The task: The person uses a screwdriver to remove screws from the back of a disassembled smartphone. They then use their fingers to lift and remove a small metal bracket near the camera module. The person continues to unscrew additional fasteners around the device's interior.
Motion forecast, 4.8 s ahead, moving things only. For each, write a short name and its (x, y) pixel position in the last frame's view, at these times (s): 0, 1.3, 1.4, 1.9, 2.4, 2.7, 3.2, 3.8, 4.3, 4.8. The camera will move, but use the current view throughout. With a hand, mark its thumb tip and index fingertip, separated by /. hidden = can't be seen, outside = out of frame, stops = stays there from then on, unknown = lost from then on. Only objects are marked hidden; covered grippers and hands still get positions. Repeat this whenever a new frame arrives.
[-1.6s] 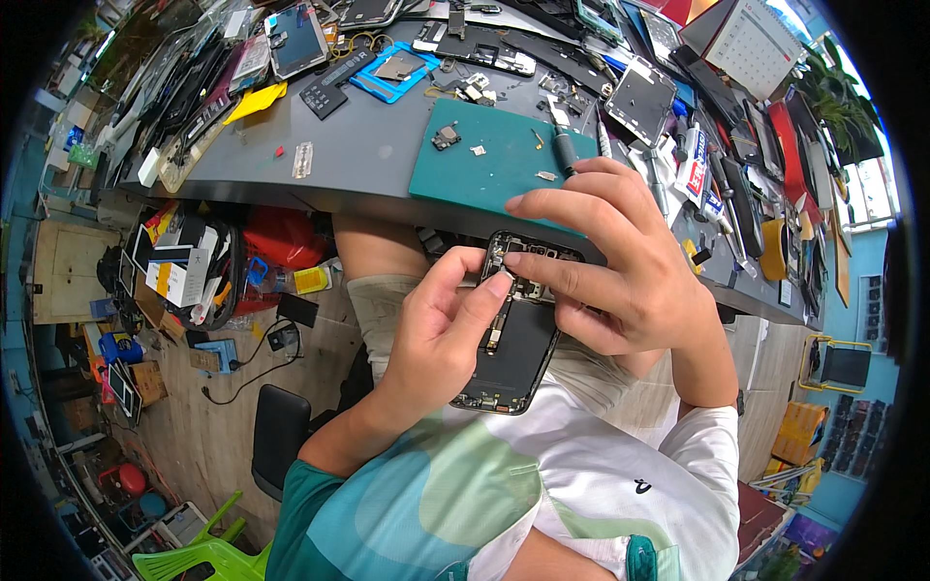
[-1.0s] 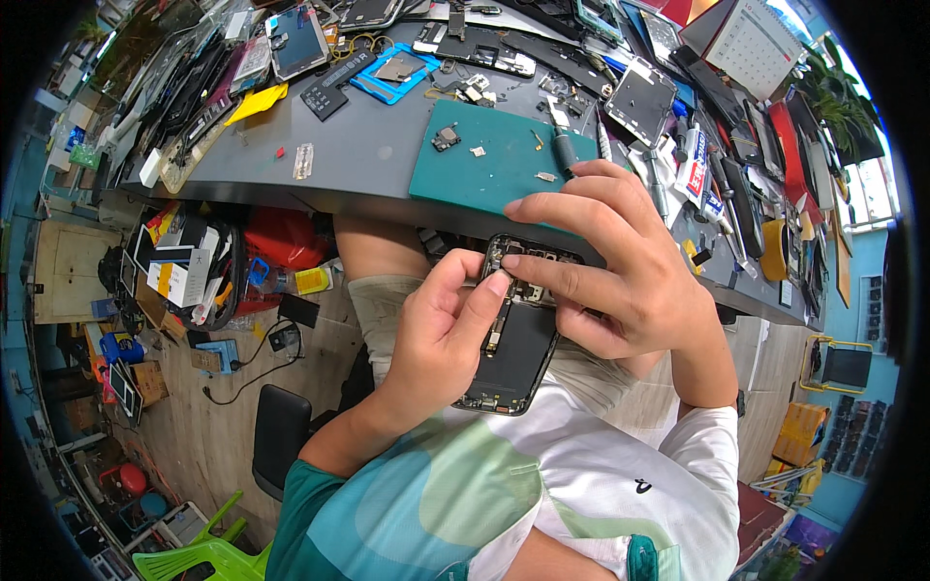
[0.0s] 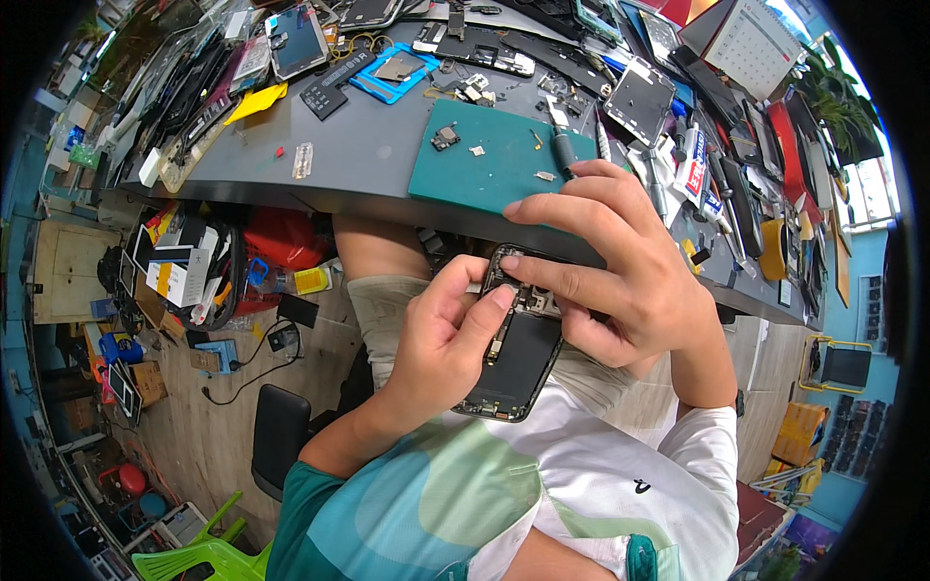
opened smartphone chassis: (513, 336) (513, 337) (513, 338) (501, 326) (491, 325) (492, 335) (493, 339) (483, 335) (482, 329) (499, 333)
small black and silver speaker module: (446, 138) (446, 138) (446, 138) (446, 138) (446, 138) (446, 138) (446, 138) (444, 136) (456, 173) (490, 265)
left hand: (505, 289)/(509, 280) (505, 294)/(505, 291) (505, 294)/(506, 291) (487, 274)/(493, 273) (477, 266)/(485, 273) (487, 272)/(490, 284) (492, 277)/(485, 295) (476, 269)/(468, 292) (472, 264)/(477, 268) (465, 278)/(493, 251)
right hand: (583, 301)/(521, 261) (576, 303)/(520, 264) (577, 303)/(519, 265) (559, 214)/(538, 175) (542, 263)/(540, 238) (547, 273)/(548, 250) (555, 277)/(550, 256) (471, 141)/(460, 114) (484, 170)/(472, 146) (531, 297)/(508, 270)

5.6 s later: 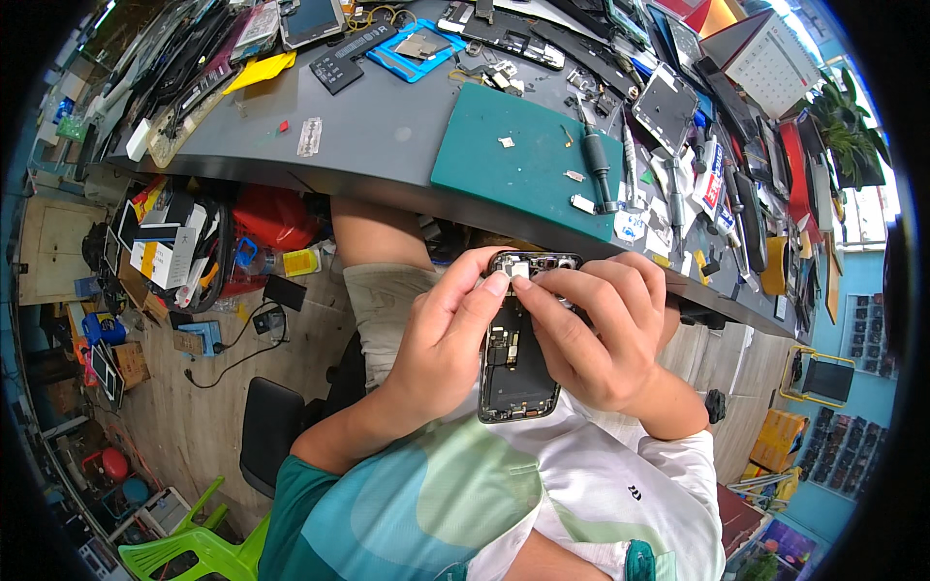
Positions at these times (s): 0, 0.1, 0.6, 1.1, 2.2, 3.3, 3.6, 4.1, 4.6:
opened smartphone chassis: (522, 337) (522, 337) (520, 338) (520, 340) (525, 347) (525, 346) (521, 334) (512, 319) (513, 286)
small black and silver speaker module: (519, 272) (519, 272) (519, 273) (519, 271) (521, 280) (516, 279) (502, 265) (500, 246) (502, 216)
left hand: (492, 278)/(518, 256) (493, 277)/(517, 258) (497, 290)/(521, 264) (502, 284)/(524, 262) (513, 289)/(524, 280) (510, 289)/(522, 268) (495, 273)/(509, 253) (494, 258)/(493, 216) (495, 231)/(467, 154)
right hand: (550, 323)/(533, 281) (549, 317)/(532, 281) (549, 310)/(535, 279) (551, 309)/(539, 277) (546, 305)/(565, 287) (576, 306)/(595, 269) (649, 255)/(667, 231) (641, 198)/(617, 164) (621, 203)/(601, 163)

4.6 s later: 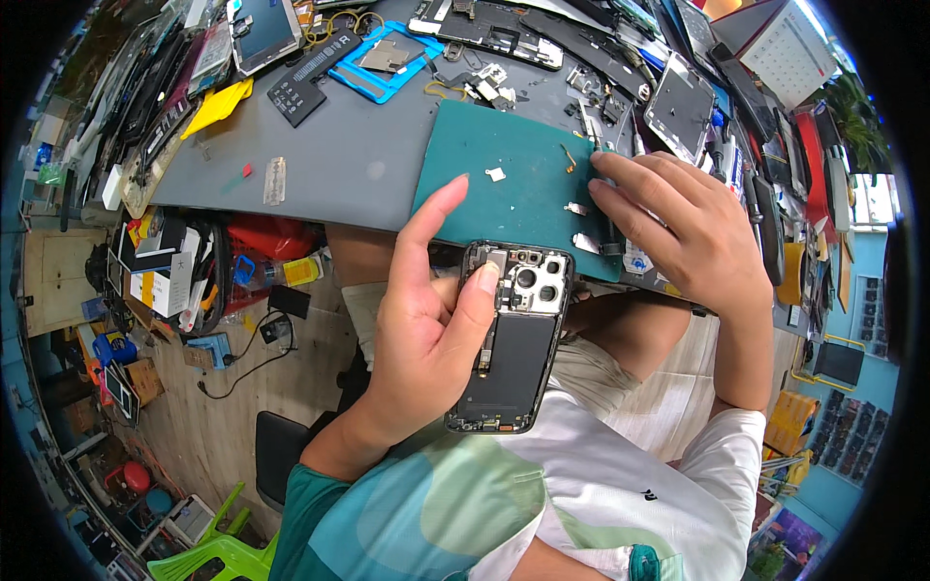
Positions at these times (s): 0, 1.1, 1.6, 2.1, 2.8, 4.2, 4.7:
opened smartphone chassis: (509, 337) (503, 315) (502, 313) (505, 313) (505, 313) (495, 343) (485, 332)
small black and silver speaker module: (494, 261) (499, 246) (501, 250) (503, 249) (503, 249) (514, 289) (494, 272)
dark gray precision screwdriver: (609, 218) (607, 150) (594, 146) (594, 145) (595, 143) (604, 173) (596, 170)
left hand: (487, 277)/(452, 185) (487, 268)/(463, 175) (493, 268)/(467, 180) (492, 270)/(468, 182) (494, 268)/(469, 182) (493, 307)/(495, 211) (478, 287)/(471, 197)
right hand: (630, 232)/(609, 187) (611, 172)/(647, 93) (594, 162)/(629, 98) (590, 160)/(626, 99) (593, 163)/(627, 102) (590, 200)/(633, 127) (583, 198)/(625, 122)

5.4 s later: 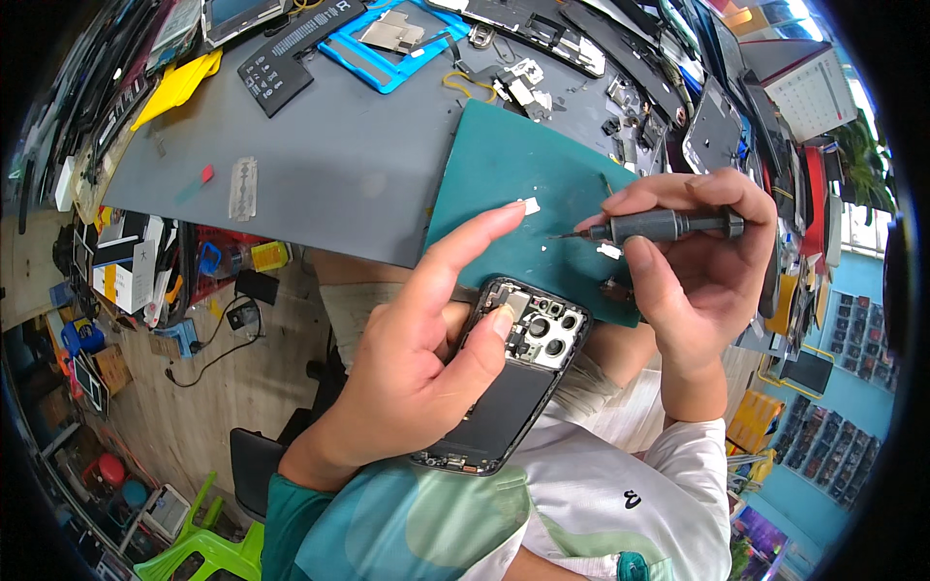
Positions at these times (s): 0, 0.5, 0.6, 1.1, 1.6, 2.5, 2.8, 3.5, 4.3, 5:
dark gray precision screwdriver: (657, 225) (639, 283) (636, 284) (634, 283) (633, 285) (617, 303) (594, 318) (584, 312) (588, 300) (610, 286)
left hand: (501, 319)/(495, 211) (498, 324)/(496, 217) (500, 322)/(497, 214) (503, 323)/(501, 215) (502, 321)/(504, 216) (496, 321)/(505, 219) (492, 323)/(508, 223) (505, 316)/(511, 220) stops
right hand: (631, 246)/(697, 170) (604, 310)/(697, 231) (601, 312)/(693, 234) (598, 314)/(688, 236) (598, 311)/(689, 236) (586, 324)/(645, 265) (576, 321)/(572, 270) (537, 341)/(581, 286) (520, 330)/(578, 247) (557, 304)/(637, 215)

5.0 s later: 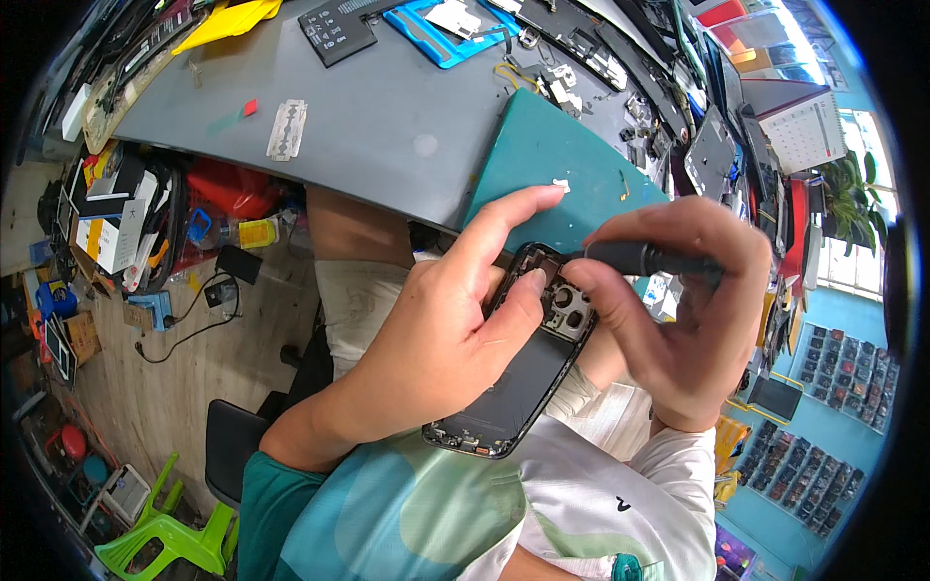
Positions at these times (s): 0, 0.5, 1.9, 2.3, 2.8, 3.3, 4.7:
dark gray precision screwdriver: (634, 259) (664, 184) (663, 182) (668, 183) (673, 268) (660, 293) (634, 315)
right hand: (581, 276)/(663, 197) (620, 186)/(682, 148) (616, 179)/(680, 145) (628, 181)/(685, 143) (631, 270)/(709, 224) (601, 306)/(694, 254) (591, 336)/(643, 284)

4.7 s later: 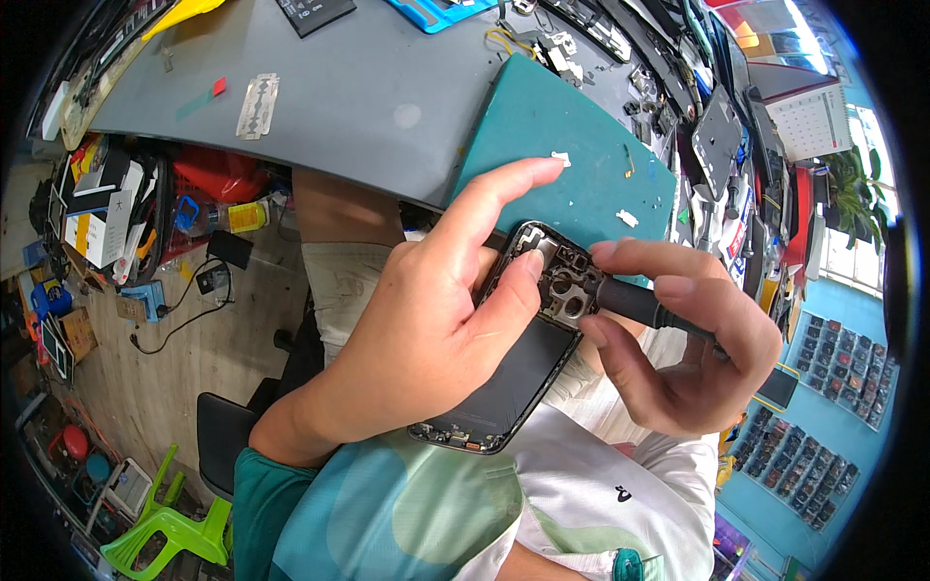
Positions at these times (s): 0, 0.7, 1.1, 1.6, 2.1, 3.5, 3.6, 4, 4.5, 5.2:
opened smartphone chassis: (511, 338) (513, 339) (514, 339) (510, 342) (508, 337) (491, 338) (476, 348) (481, 373) (503, 363) (489, 333)
small black and silver speaker module: (543, 248) (547, 249) (548, 249) (546, 247) (542, 235) (501, 229) (471, 239) (453, 288) (489, 277) (449, 237)
dark gray precision screwdriver: (642, 305) (632, 305) (633, 306) (638, 293) (636, 275) (746, 284) (758, 295) (701, 284) (693, 269) hidden
left hand: (523, 271)/(538, 178) (519, 275)/(535, 185) (523, 271)/(538, 179) (535, 262)/(545, 173) (536, 249)/(548, 163) (499, 241)/(497, 149) (466, 253)/(461, 155) (432, 300)/(459, 271) (484, 303)/(495, 258) (454, 310)/(463, 231)
right hand: (593, 325)/(655, 272) (565, 339)/(648, 261) (566, 338)/(639, 272) (579, 317)/(655, 244) (585, 293)/(649, 231) (756, 290)/(800, 254) (773, 285)/(795, 248) (677, 256)/(683, 236) (663, 246)/(669, 224) (626, 268)/(640, 255)

